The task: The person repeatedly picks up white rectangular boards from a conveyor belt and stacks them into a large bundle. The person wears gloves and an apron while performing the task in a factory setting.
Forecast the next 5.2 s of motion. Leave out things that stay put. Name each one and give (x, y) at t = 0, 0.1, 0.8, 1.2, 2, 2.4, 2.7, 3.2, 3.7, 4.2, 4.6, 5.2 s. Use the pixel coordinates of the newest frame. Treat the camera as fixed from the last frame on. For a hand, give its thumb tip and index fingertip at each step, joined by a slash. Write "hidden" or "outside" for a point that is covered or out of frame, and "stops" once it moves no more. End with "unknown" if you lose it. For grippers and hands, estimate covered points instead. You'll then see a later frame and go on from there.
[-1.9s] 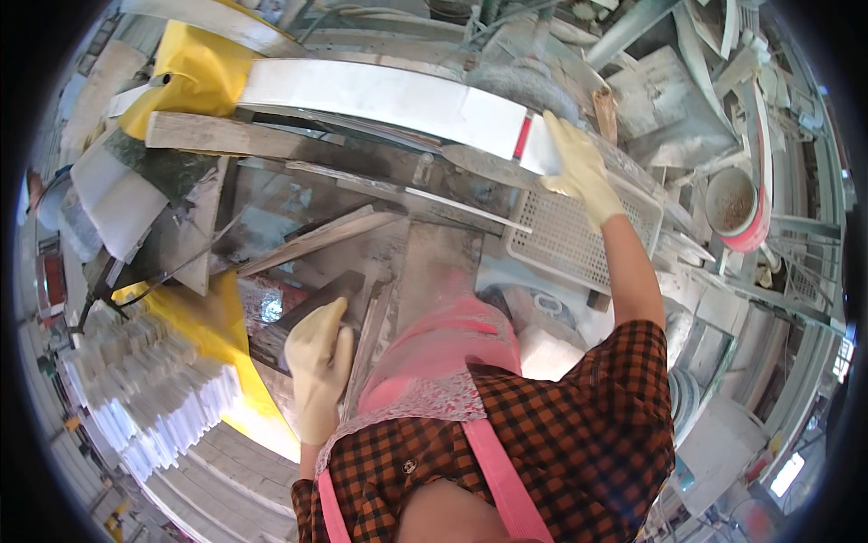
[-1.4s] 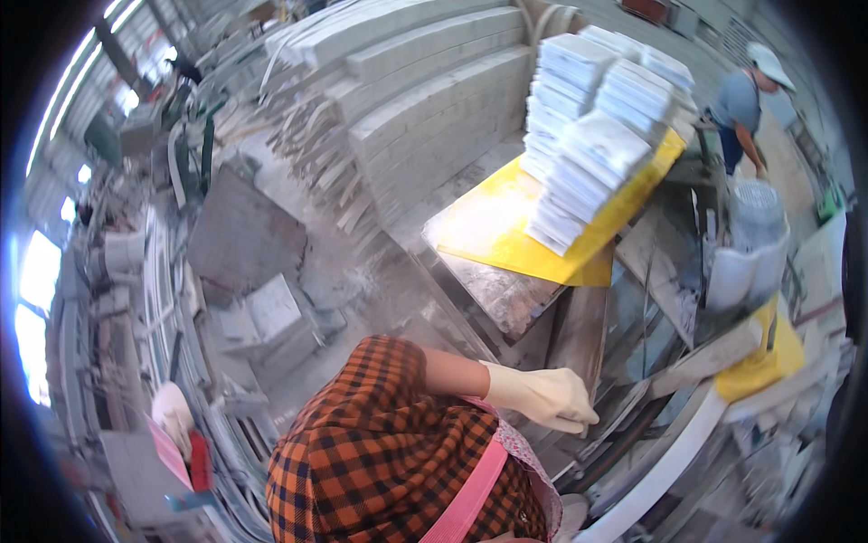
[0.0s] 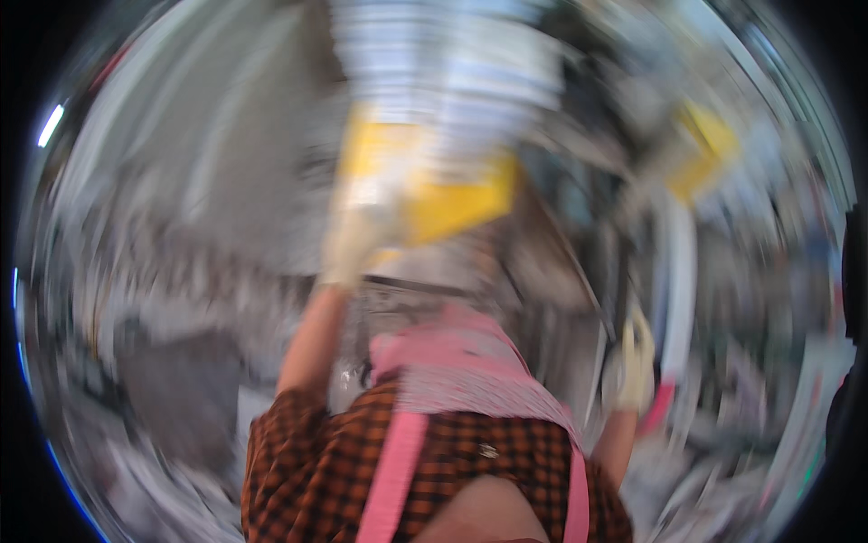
stack of white marble tiles: (376, 217) (374, 204) (355, 195) (356, 197) (405, 223) (393, 214) (383, 216) (366, 215) (389, 216) (373, 203) (417, 222) (376, 207)
white marble tile pair: hidden hidden (667, 352) (670, 331) (443, 192) (400, 229) hidden hidden hidden hidden hidden hidden
white marble tile pair: hidden hidden hidden hidden hidden (687, 294) (688, 306) (683, 297) (680, 262) (587, 241) (427, 219) hidden
left hand: (393, 223)/(378, 226) (378, 218)/(365, 221) (357, 186)/(347, 185) (357, 192)/(357, 182) (410, 206)/(389, 207) (396, 196)/(371, 192) (385, 199)/(364, 185) (365, 200)/(349, 189) (404, 208)/(359, 193) (408, 201)/(383, 191) (430, 193)/(413, 201) (402, 212)/(358, 197)
right hand: (627, 326)/(632, 311) (646, 352)/(651, 340) (657, 361)/(676, 340) (662, 338)/(676, 315) (431, 206)/(441, 208) (403, 255)/(411, 210) (668, 303)/(679, 285) (661, 300)/(680, 282) (673, 267)/(680, 248) (601, 228)/(593, 220) (418, 197)/(417, 193) (631, 253)/(623, 242)

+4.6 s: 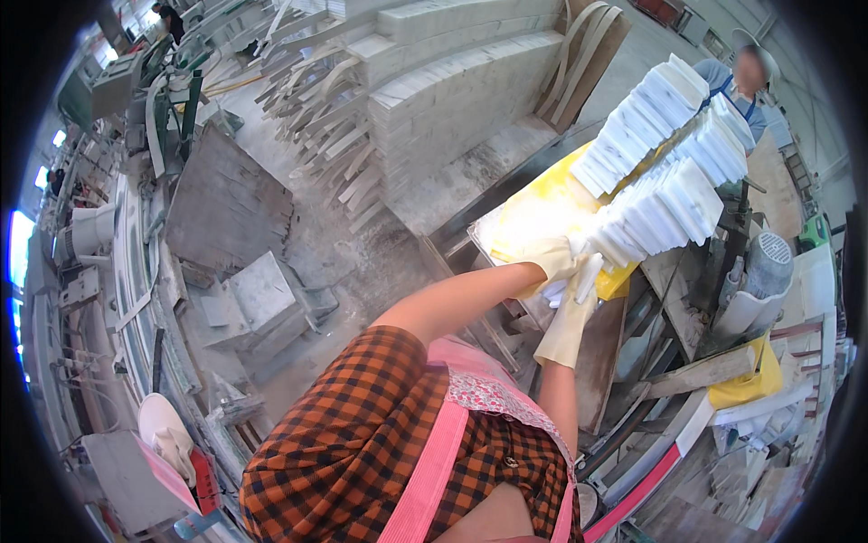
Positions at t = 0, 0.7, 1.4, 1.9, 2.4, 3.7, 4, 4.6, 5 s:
stack of white marble tiles: (559, 276) (538, 241) (512, 240) (513, 233) (539, 250) (553, 250) (541, 266) (558, 257) (555, 248)
white marble tile pair: hidden hidden (693, 408) (659, 455) (654, 467) (624, 333) (582, 276) hidden hidden
left hand: (586, 265)/(567, 260) (552, 260)/(531, 223) (526, 238)/(503, 197) (529, 230)/(509, 190) (556, 245)/(544, 215) (575, 263)/(545, 222) (566, 255)/(542, 228) (562, 282)/(557, 233) (544, 276)/(559, 212)
right hand: (581, 260)/(575, 258) (660, 418)/(659, 409) (686, 398)/(699, 398) (646, 448)/(665, 446) (623, 482)/(654, 468) (632, 339)/(625, 329) (567, 268)/(585, 256) (528, 283)/(559, 258) (606, 251)/(585, 232)

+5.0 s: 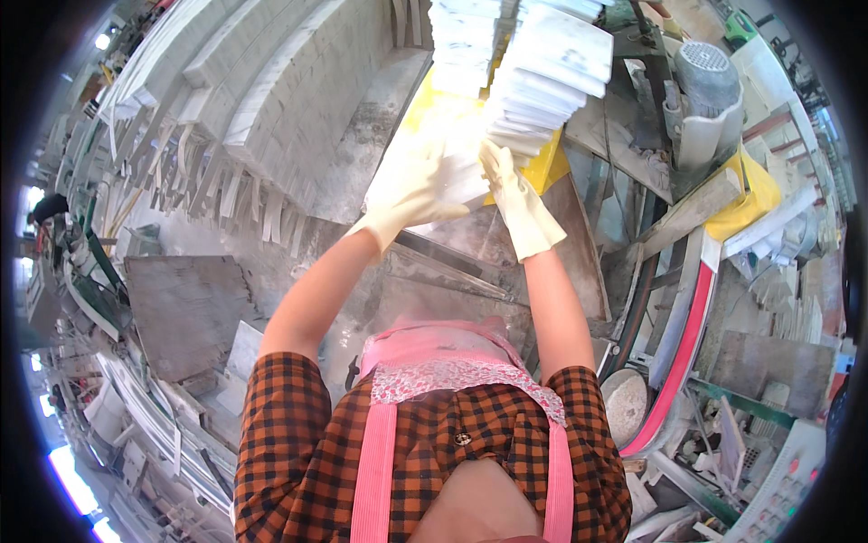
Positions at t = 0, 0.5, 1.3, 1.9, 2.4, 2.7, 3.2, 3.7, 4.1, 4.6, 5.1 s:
stack of white marble tiles: (458, 176) (448, 191) (455, 176) (436, 168) (223, 121) (195, 103) (195, 97) (197, 98) (204, 94) (235, 87) (220, 90)
left hand: (460, 211)/(442, 140) (467, 212)/(398, 177) (447, 206)/(433, 165) (432, 200)/(412, 180) (205, 127)/(227, 122) (183, 107)/(203, 111) (193, 108)/(199, 103) (187, 99)/(200, 107) (192, 93)/(212, 123) (176, 136)/(172, 134) (196, 117)/(199, 119)
right hand: (512, 151)/(484, 141) (478, 157)/(461, 151) (470, 151)/(457, 148) (462, 142)/(455, 121) (276, 88)/(286, 86) (257, 105)/(262, 105) (258, 107)/(261, 110) (216, 89)/(232, 86) (202, 79)/(222, 84) (220, 69)/(240, 74) (219, 67)/(243, 72)

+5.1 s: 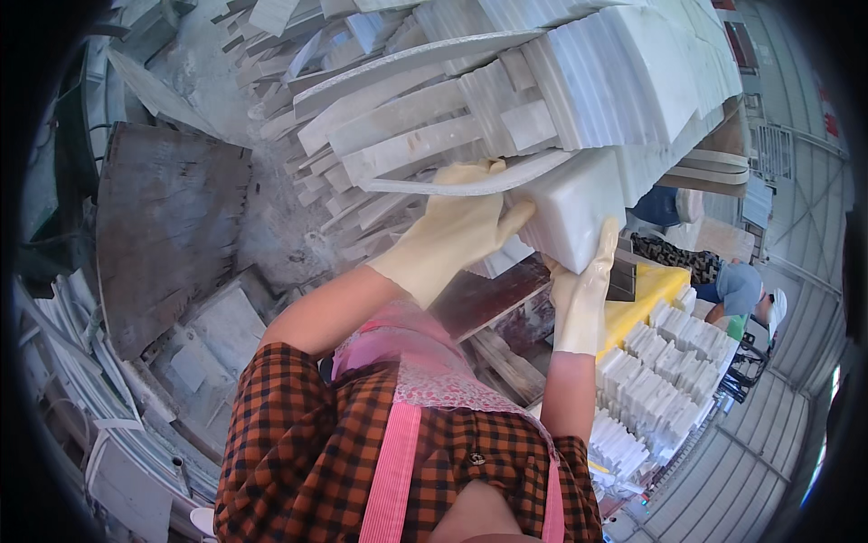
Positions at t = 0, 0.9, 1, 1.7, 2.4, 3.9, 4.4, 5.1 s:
stack of white marble tiles: (570, 208) (571, 210) (573, 210) (572, 202) (566, 201) (557, 165) (556, 173) (560, 165)
left hand: (525, 209)/(508, 180) (480, 192)/(473, 184) (477, 193)/(471, 186) (507, 264)/(504, 185) (505, 216)/(509, 165) (484, 209)/(482, 190) (513, 191)/(495, 192) (496, 205)/(482, 208)
right hand: (618, 220)/(591, 207) (626, 226)/(601, 209) (626, 225)/(602, 209) (617, 212)/(593, 202) (618, 210)/(583, 196) (619, 229)/(588, 195) (622, 213)/(615, 182) (612, 243)/(606, 221)

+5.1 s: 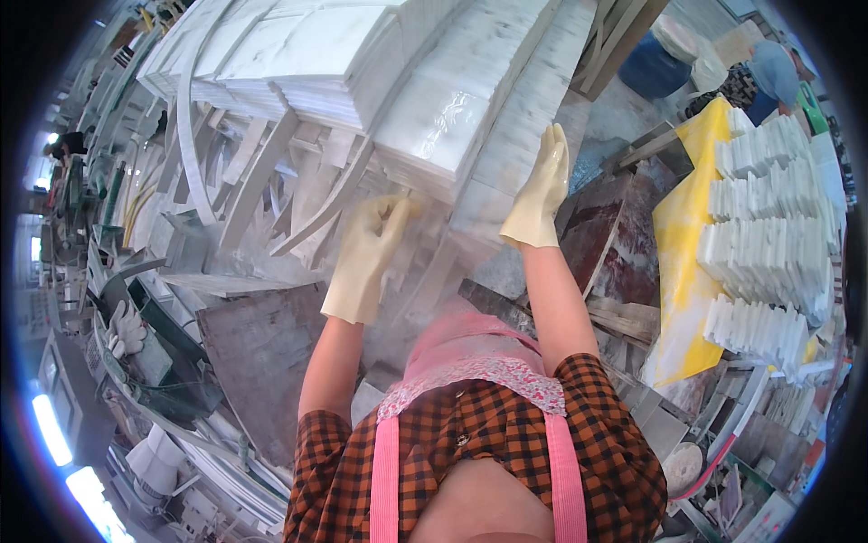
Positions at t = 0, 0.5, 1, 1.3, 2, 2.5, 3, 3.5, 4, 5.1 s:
left hand: (407, 201)/(414, 209) (413, 188)/(418, 199) (404, 183)/(410, 195) (408, 182)/(413, 190) (394, 188)/(396, 183) (401, 178)/(398, 172) (411, 170)/(390, 142) (418, 162)/(395, 147) (418, 166)/(398, 149) (406, 212)/(401, 182)
right hand: (552, 136)/(548, 124) (516, 93)/(514, 79) (505, 100)/(515, 86) (511, 99)/(517, 88) (469, 207)/(476, 212) (455, 198)/(472, 209) (457, 179)/(485, 149) (468, 130)/(464, 118) (463, 138)/(463, 119) (514, 93)/(521, 63)

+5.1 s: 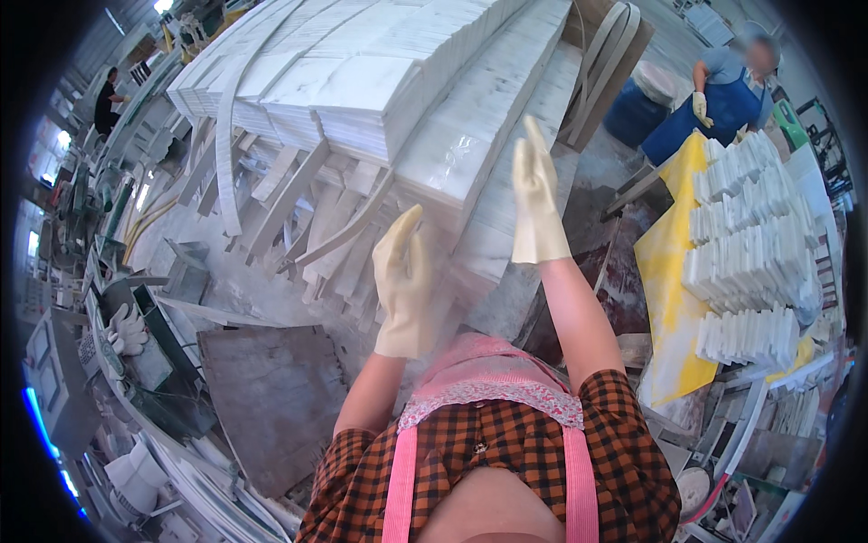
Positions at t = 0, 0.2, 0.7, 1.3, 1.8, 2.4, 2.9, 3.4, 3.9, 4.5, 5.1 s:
white marble tile pair: hidden hidden hidden hidden hidden (726, 469) (726, 469) (726, 469) (723, 470) (732, 458) (741, 427)
left hand: (418, 238)/(415, 212) (401, 242)/(402, 223) (342, 222)/(349, 204) (348, 231)/(355, 211) (351, 270)/(365, 257) (680, 409)/(681, 375) (716, 436)/(708, 442) (719, 435)/(707, 441) (722, 439)/(715, 443) (722, 438)/(714, 438) (711, 422)/(703, 420)
right hand: (510, 138)/(515, 112) (454, 137)/(451, 110) (453, 140)/(447, 118) (446, 137)/(444, 109) (430, 149)/(436, 116) (660, 414)/(646, 402) (678, 494)/(676, 488) (701, 500)/(709, 498) (709, 473)/(727, 463) (721, 459)/(736, 447) (740, 428)/(743, 416)

